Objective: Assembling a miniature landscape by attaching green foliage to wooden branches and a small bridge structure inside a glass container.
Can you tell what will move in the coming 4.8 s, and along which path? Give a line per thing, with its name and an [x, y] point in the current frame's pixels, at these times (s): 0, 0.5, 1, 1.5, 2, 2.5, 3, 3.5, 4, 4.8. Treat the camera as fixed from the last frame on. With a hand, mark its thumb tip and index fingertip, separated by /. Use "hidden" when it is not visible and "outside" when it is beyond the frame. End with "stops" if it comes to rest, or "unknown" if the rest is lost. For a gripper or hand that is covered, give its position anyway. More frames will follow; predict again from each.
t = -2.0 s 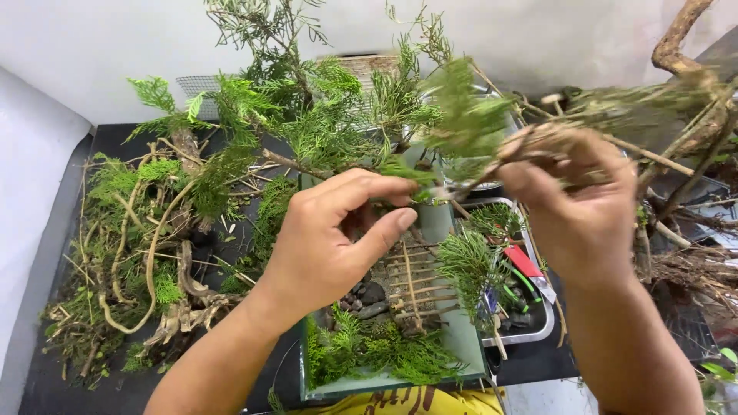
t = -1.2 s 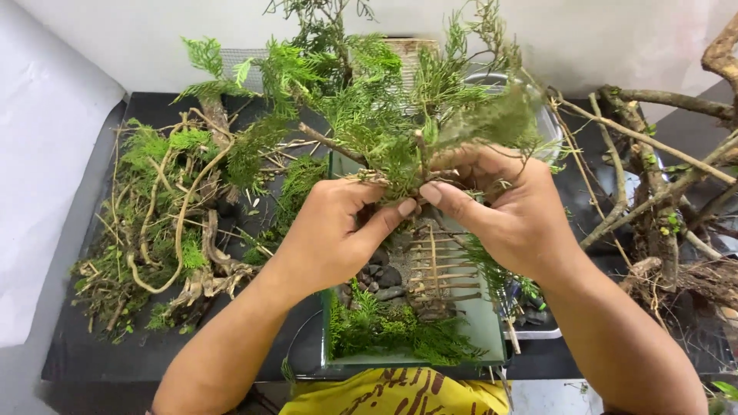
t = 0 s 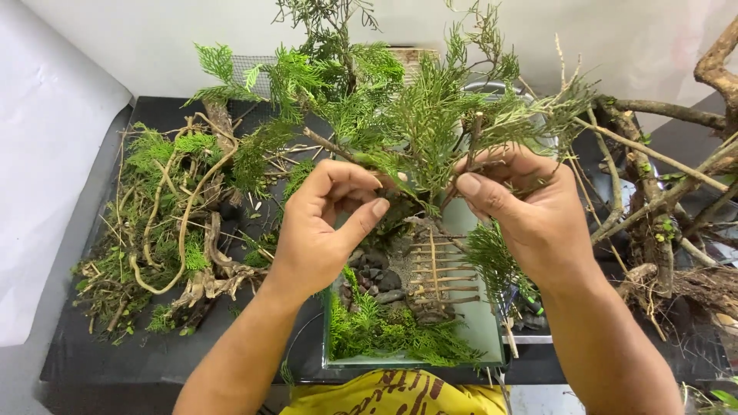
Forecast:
forked conifer sprig with green foliage: [461, 150] [456, 149] [451, 158] [436, 179] [389, 187] [380, 195] [369, 199] [376, 200] [399, 186] [399, 195]
left hand: [382, 205]/[373, 186] [394, 203]/[377, 160] [388, 198]/[372, 139] [371, 193]/[369, 184] [322, 211]/[326, 177] [316, 197]/[295, 156] [350, 267]/[342, 163] [333, 247]/[313, 181] [259, 247]/[240, 204] [375, 256]/[350, 229]
right hand: [467, 182]/[466, 169] [449, 185]/[453, 175] [447, 200]/[450, 185] [434, 217]/[432, 206] [389, 224]/[388, 218] [382, 235]/[381, 229] [375, 238]/[372, 232] [387, 231]/[382, 226] [409, 223]/[401, 207] [410, 229]/[402, 223]

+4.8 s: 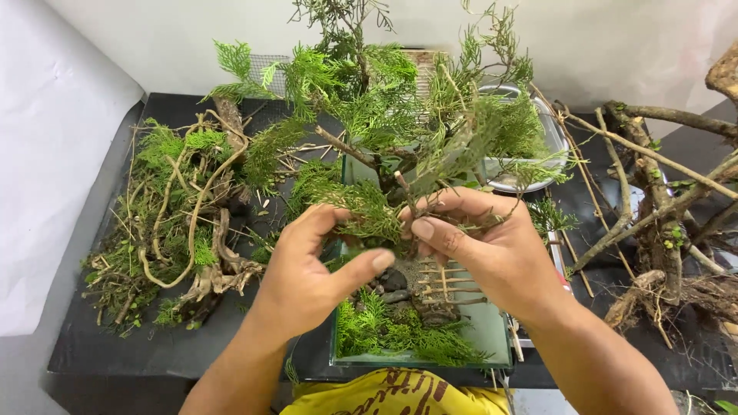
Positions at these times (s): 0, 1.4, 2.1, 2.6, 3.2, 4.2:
forked conifer sprig with green foliage: [409, 194] [417, 217] [412, 228] [412, 230] [410, 235] [404, 236]
left hand: [384, 253]/[359, 227] [395, 246]/[398, 219] [345, 213]/[345, 212] [266, 228]/[272, 257] [356, 243]/[355, 241] [348, 267]/[348, 238]
right hand: [420, 228]/[411, 222] [423, 235]/[414, 223] [414, 246]/[410, 239] [417, 246]/[413, 246] [413, 253]/[410, 251] [404, 252]/[411, 268]

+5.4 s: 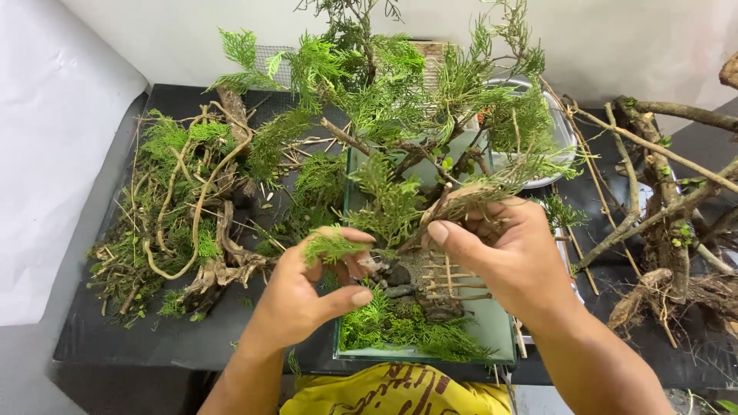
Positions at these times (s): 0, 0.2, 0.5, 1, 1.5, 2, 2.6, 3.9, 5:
forked conifer sprig with green foliage: [427, 213] [424, 217] [422, 220] [432, 212] [428, 217] [425, 219] [417, 216] [369, 208] [335, 150]
left hand: [366, 288]/[369, 241] [373, 270]/[378, 253] [373, 271]/[375, 264] [381, 278]/[381, 273] [386, 272]/[381, 255] [385, 276]/[382, 270] [384, 256]/[380, 264] [358, 246]/[361, 255] [341, 211]/[340, 213]
right hand: [433, 224]/[439, 236] [429, 229]/[429, 233] [428, 234]/[428, 233] [437, 223]/[438, 234] [433, 225]/[440, 239] [435, 233]/[435, 233] [432, 241]/[426, 215] [572, 237]/[575, 214] [584, 222]/[582, 210]

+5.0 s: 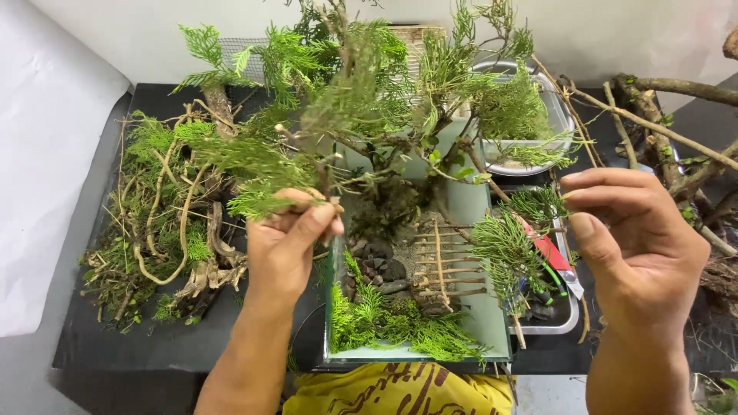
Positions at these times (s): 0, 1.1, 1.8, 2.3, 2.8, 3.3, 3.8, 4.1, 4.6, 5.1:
forked conifer sprig with green foliage: [317, 148] [274, 170] [355, 87] [389, 80] [379, 71] [380, 75] [381, 86] [381, 88] stops
left hand: [327, 210]/[325, 213] [297, 224]/[295, 226] [364, 151]/[380, 159] [379, 131]/[382, 123] [379, 118]/[378, 116] [385, 122]/[367, 180] [384, 140]/[350, 166] [381, 143]/[348, 164] [384, 145]/[357, 166] [383, 147]/[346, 178]
right hand: [578, 213]/[576, 200] [604, 239]/[588, 234] [608, 240]/[597, 233] [548, 169]/[543, 163] [416, 60]/[424, 33] [387, 61]/[402, 81] [389, 80]/[403, 98] [393, 80]/[402, 105] [390, 77]/[403, 104] [388, 85]/[397, 103]

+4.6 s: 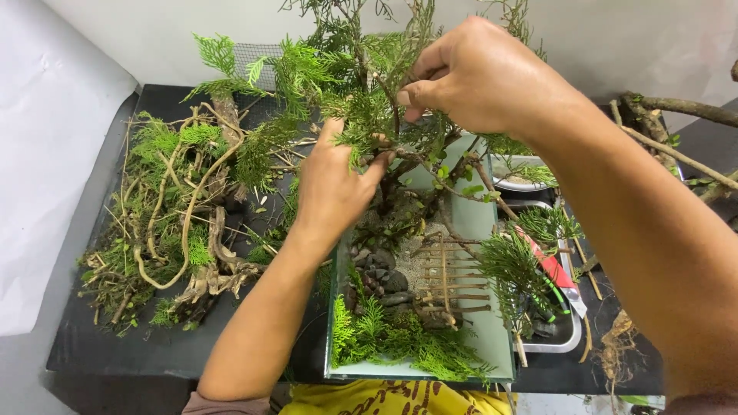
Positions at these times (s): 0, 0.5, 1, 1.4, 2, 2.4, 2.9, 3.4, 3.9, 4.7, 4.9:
left hand: [391, 156]/[363, 176] [390, 158]/[352, 187] [398, 156]/[356, 178] [399, 156]/[365, 181] [398, 152]/[366, 185] [406, 148]/[366, 189] [403, 149]/[378, 177] [401, 159]/[369, 176] [397, 154]/[372, 165] [397, 153]/[369, 171] [396, 159]/[374, 129]
right hand: [402, 90]/[413, 118] [399, 99]/[407, 116] [401, 99]/[405, 117] [404, 102]/[406, 96] [407, 100]/[408, 98] [409, 100]/[410, 93] [414, 100]/[411, 92] [418, 100]/[417, 94] [410, 96]/[418, 88] [393, 80]/[393, 66] [400, 79]/[399, 66]

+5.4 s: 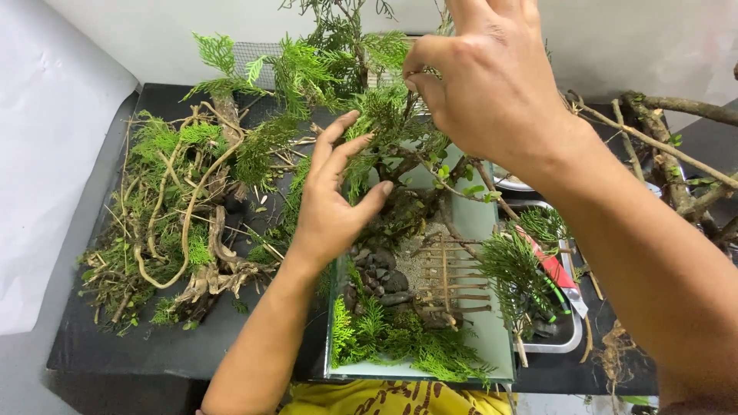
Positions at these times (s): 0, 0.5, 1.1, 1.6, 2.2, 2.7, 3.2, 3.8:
forked conifer sprig with green foliage: [401, 111] [402, 110] [402, 113] [402, 113] [399, 110] [398, 109] [394, 102] [380, 100]
left hand: [388, 181]/[374, 139] [323, 164]/[318, 122] [258, 164]/[248, 128] [367, 178]/[362, 162] [397, 156]/[378, 168] [402, 151]/[382, 162] [399, 153]/[370, 141] [397, 152]/[363, 143]
right hand: [412, 70]/[411, 63] [413, 73]/[413, 64] [409, 74]/[411, 69] [413, 71]/[413, 74] [399, 71]/[399, 74] [401, 79]/[399, 73] [430, 74]/[420, 50] [455, 97]/[451, 77]

